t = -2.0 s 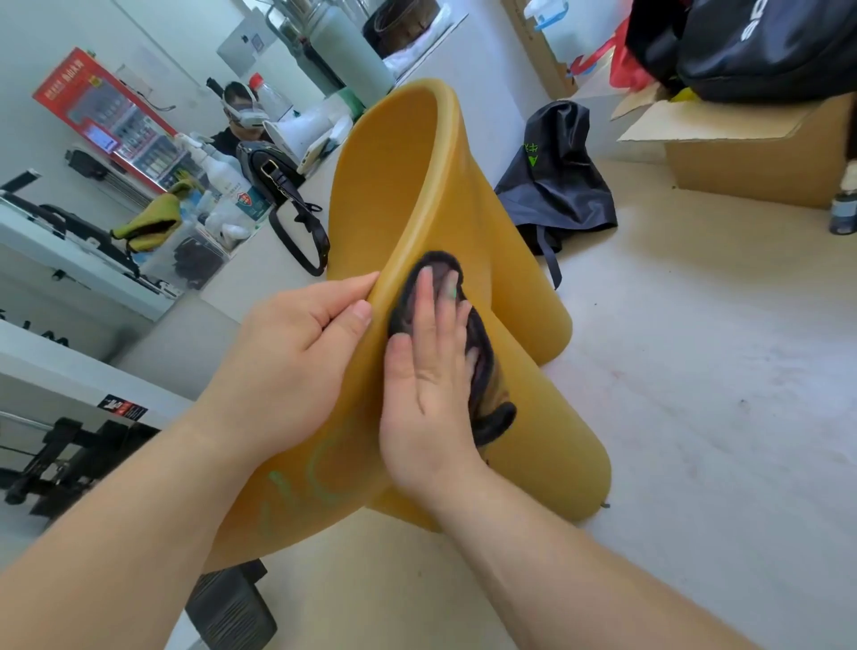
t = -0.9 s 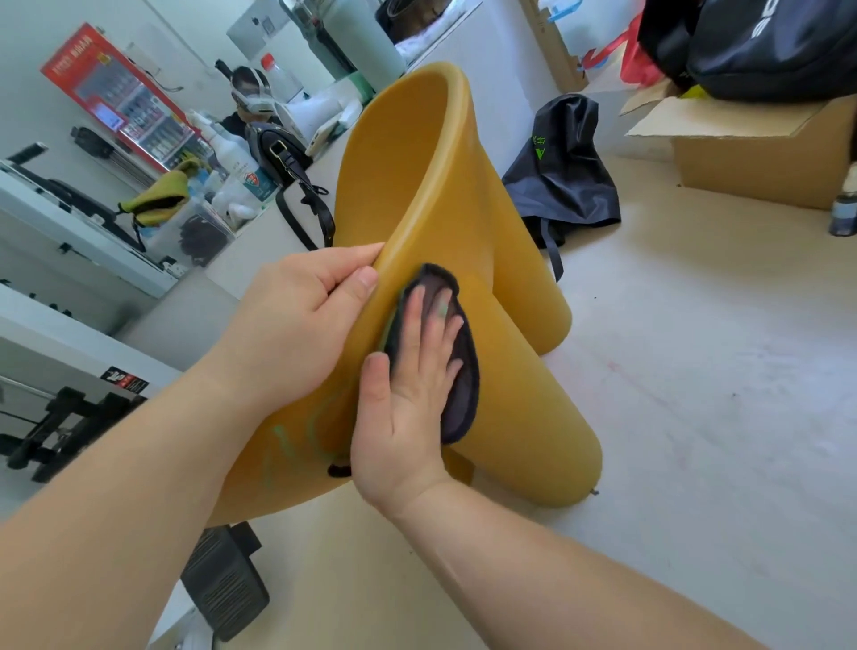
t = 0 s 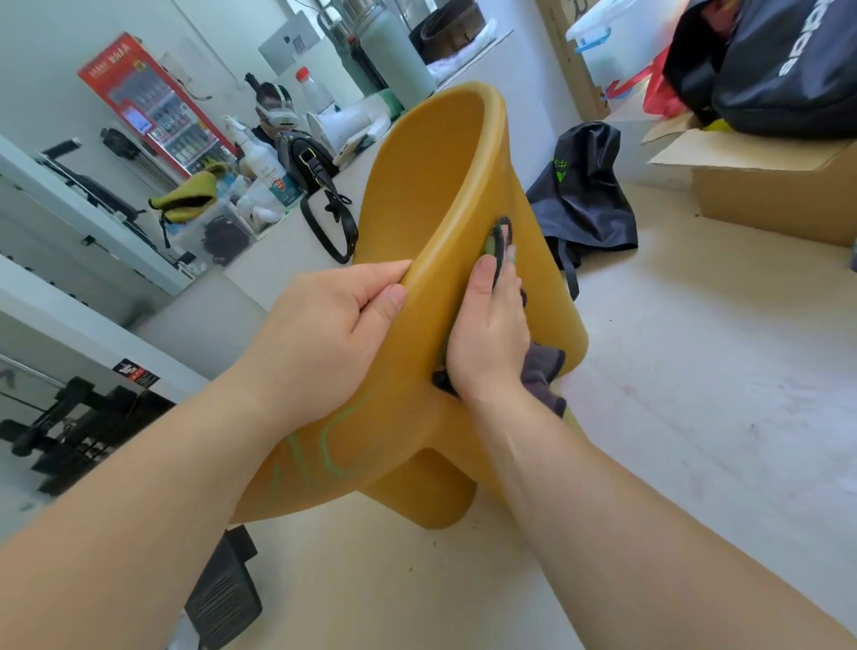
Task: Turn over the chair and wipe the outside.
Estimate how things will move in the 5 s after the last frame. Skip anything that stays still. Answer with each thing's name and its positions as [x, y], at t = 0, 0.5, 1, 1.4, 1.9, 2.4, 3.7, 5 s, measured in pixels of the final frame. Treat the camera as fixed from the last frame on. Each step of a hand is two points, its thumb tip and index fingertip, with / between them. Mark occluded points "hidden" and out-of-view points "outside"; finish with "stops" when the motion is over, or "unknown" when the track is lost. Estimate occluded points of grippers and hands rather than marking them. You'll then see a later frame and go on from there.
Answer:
yellow plastic chair: [435, 315] [444, 321] [450, 332] [460, 342] [456, 329] [550, 304] [547, 290] [552, 296]
gray and olive rag: [522, 335] [525, 392] [537, 429] [599, 438] [546, 387] [590, 388] [658, 331] [665, 311]
left hand: [397, 280]/[422, 253] [396, 281]/[417, 253] [407, 275]/[435, 270] [476, 212]/[478, 237] [405, 347]/[423, 277] [606, 156]/[579, 195] [595, 147]/[617, 104] [614, 103]/[611, 163]
right hand: [494, 257]/[508, 230] [475, 347]/[497, 301] [504, 386]/[531, 351] [588, 399]/[601, 375] [498, 364]/[523, 315] [545, 381]/[573, 314] [601, 274]/[625, 218] [549, 276]/[605, 195]

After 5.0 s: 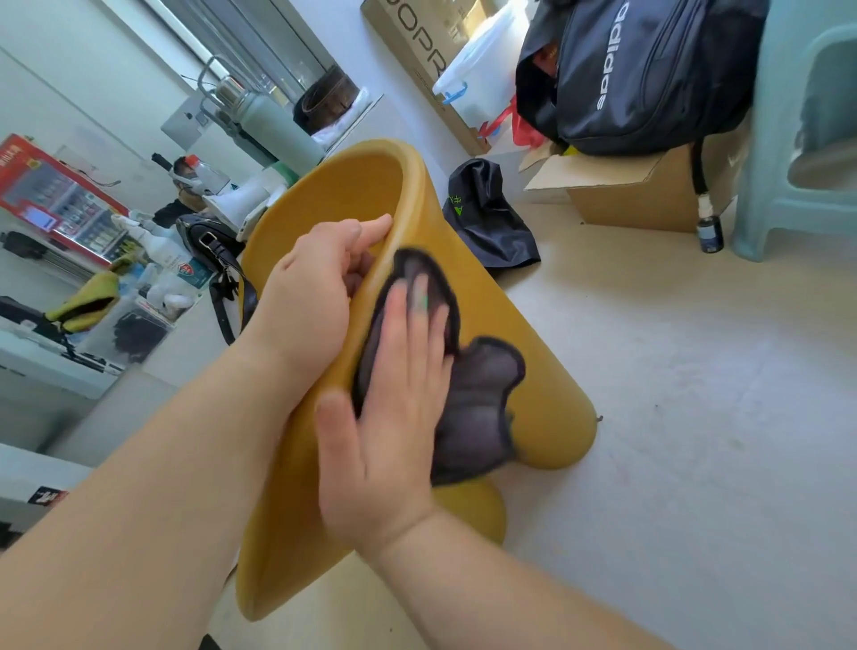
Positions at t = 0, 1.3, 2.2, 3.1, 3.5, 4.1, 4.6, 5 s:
yellow plastic chair: [382, 369] [378, 380] [447, 304] [404, 358] [328, 403] [335, 399] [319, 403] [314, 393]
gray and olive rag: [449, 375] [488, 379] [550, 370] [520, 330] [409, 409] [464, 452] [465, 511] [416, 454]
left hand: [375, 213]/[411, 244] [391, 290]/[402, 329] [488, 176]/[516, 177] [381, 374]/[405, 337] [328, 262]/[314, 274] [299, 365]/[278, 395] [290, 393]/[297, 326] [282, 390]/[272, 314]
right hand: [324, 380]/[396, 281] [426, 363]/[474, 302] [475, 324]/[510, 246] [477, 273]/[476, 251] [339, 377]/[381, 316] [425, 402]/[431, 364] [441, 473]/[453, 441] [351, 414]/[366, 369]

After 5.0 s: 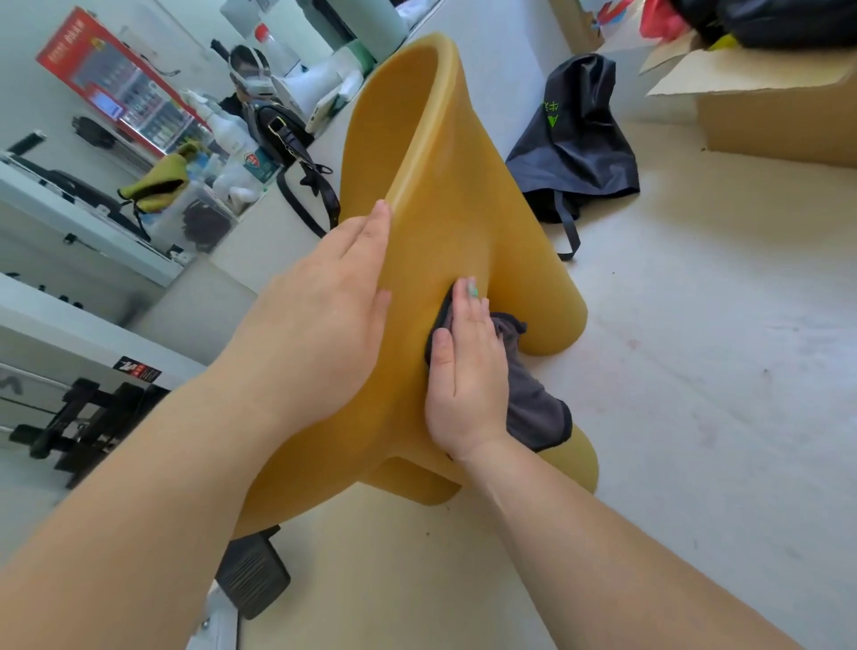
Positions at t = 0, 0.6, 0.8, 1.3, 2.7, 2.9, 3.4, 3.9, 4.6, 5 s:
yellow plastic chair: [422, 288] [375, 317] [361, 325] [410, 310] [369, 189] [326, 181] [335, 177] [357, 214] [359, 208] [284, 257]
gray and olive rag: [512, 378] [473, 337] [461, 359] [501, 296] [502, 239] [505, 214] [601, 281] [612, 203] [697, 20] [492, 87]
left hand: [387, 279]/[384, 185] [321, 387]/[330, 303] [344, 337]/[341, 239] [394, 218]/[383, 157] [380, 258]/[381, 217] [432, 243]/[446, 202] [496, 205]/[530, 168] [517, 175]/[598, 78] [482, 103]/[494, 78] [383, 165]/[385, 149]
right hand: [445, 324]/[461, 278] [404, 262]/[448, 217] [470, 209]/[496, 223] [461, 223]/[484, 192] [445, 172]/[482, 203] [449, 154]/[514, 175] [522, 102]/[548, 142] [534, 200]/[618, 150] [500, 118]/[504, 66] [411, 142]/[383, 111]

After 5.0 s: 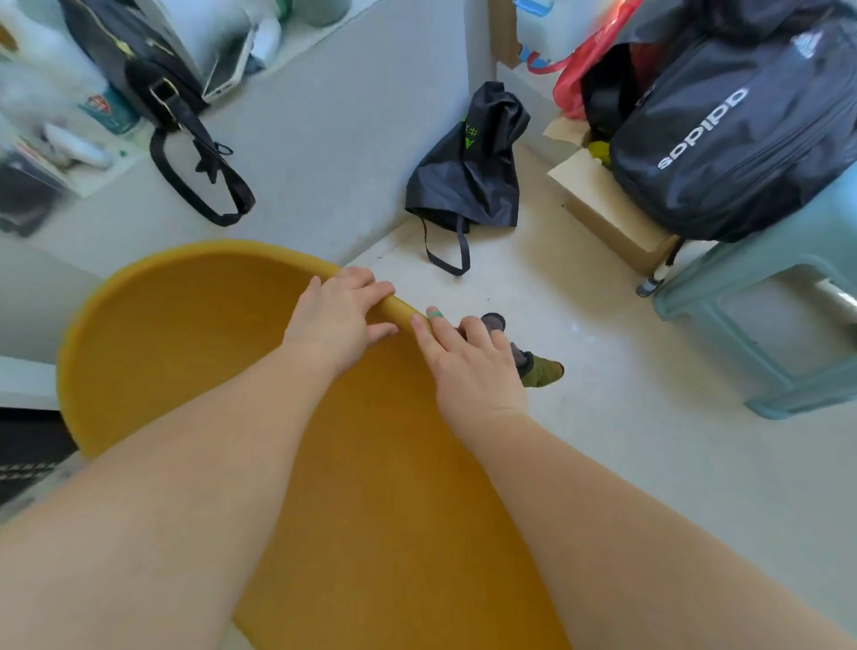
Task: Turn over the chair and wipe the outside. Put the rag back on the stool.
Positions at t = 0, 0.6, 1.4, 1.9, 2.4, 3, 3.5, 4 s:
yellow plastic chair: [341, 456] [321, 445] [263, 375] [227, 350] [186, 348] [165, 352] [142, 330] [142, 330]
gray and olive rag: [525, 359] [502, 359] [375, 222] [289, 176] [192, 168] [170, 160] [51, 184] outside
left hand: [397, 323]/[389, 290] [364, 328]/[369, 268] [252, 233]/[249, 213] [165, 221]/[160, 212] [102, 252]/[75, 221] [96, 253]/[54, 216] [47, 194]/[34, 164] outside
right hand: [448, 356]/[418, 302] [420, 385]/[438, 322] [331, 275]/[314, 215] [251, 253]/[226, 189] [176, 253]/[130, 185] [162, 199]/[126, 177] [8, 130]/outside outside/[46, 65]

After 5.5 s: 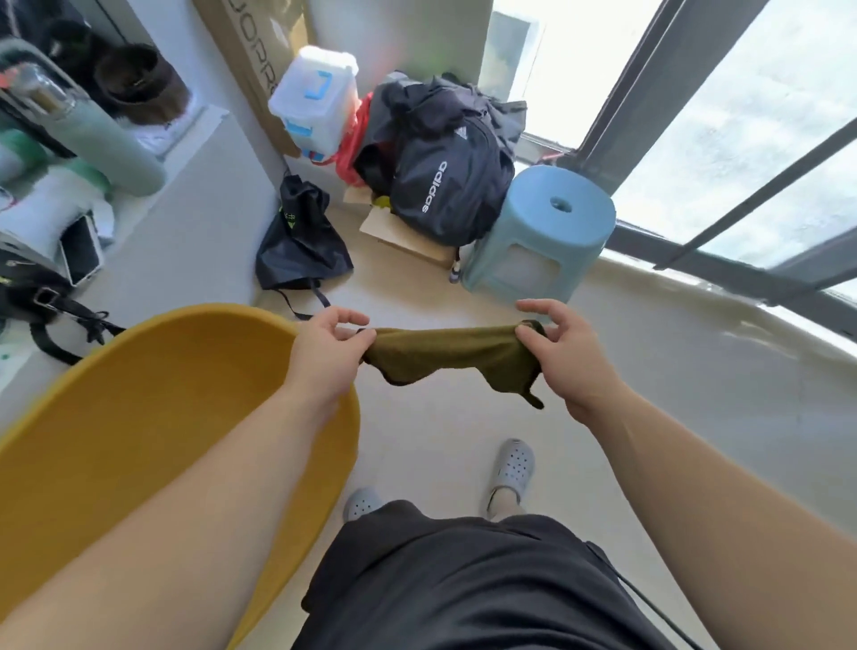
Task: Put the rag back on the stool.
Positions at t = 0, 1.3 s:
gray and olive rag: [449, 355] [638, 144]
left hand: [373, 332]/[372, 320] [630, 142]/[630, 143]
right hand: [520, 326]/[514, 308] [663, 153]/[642, 137]

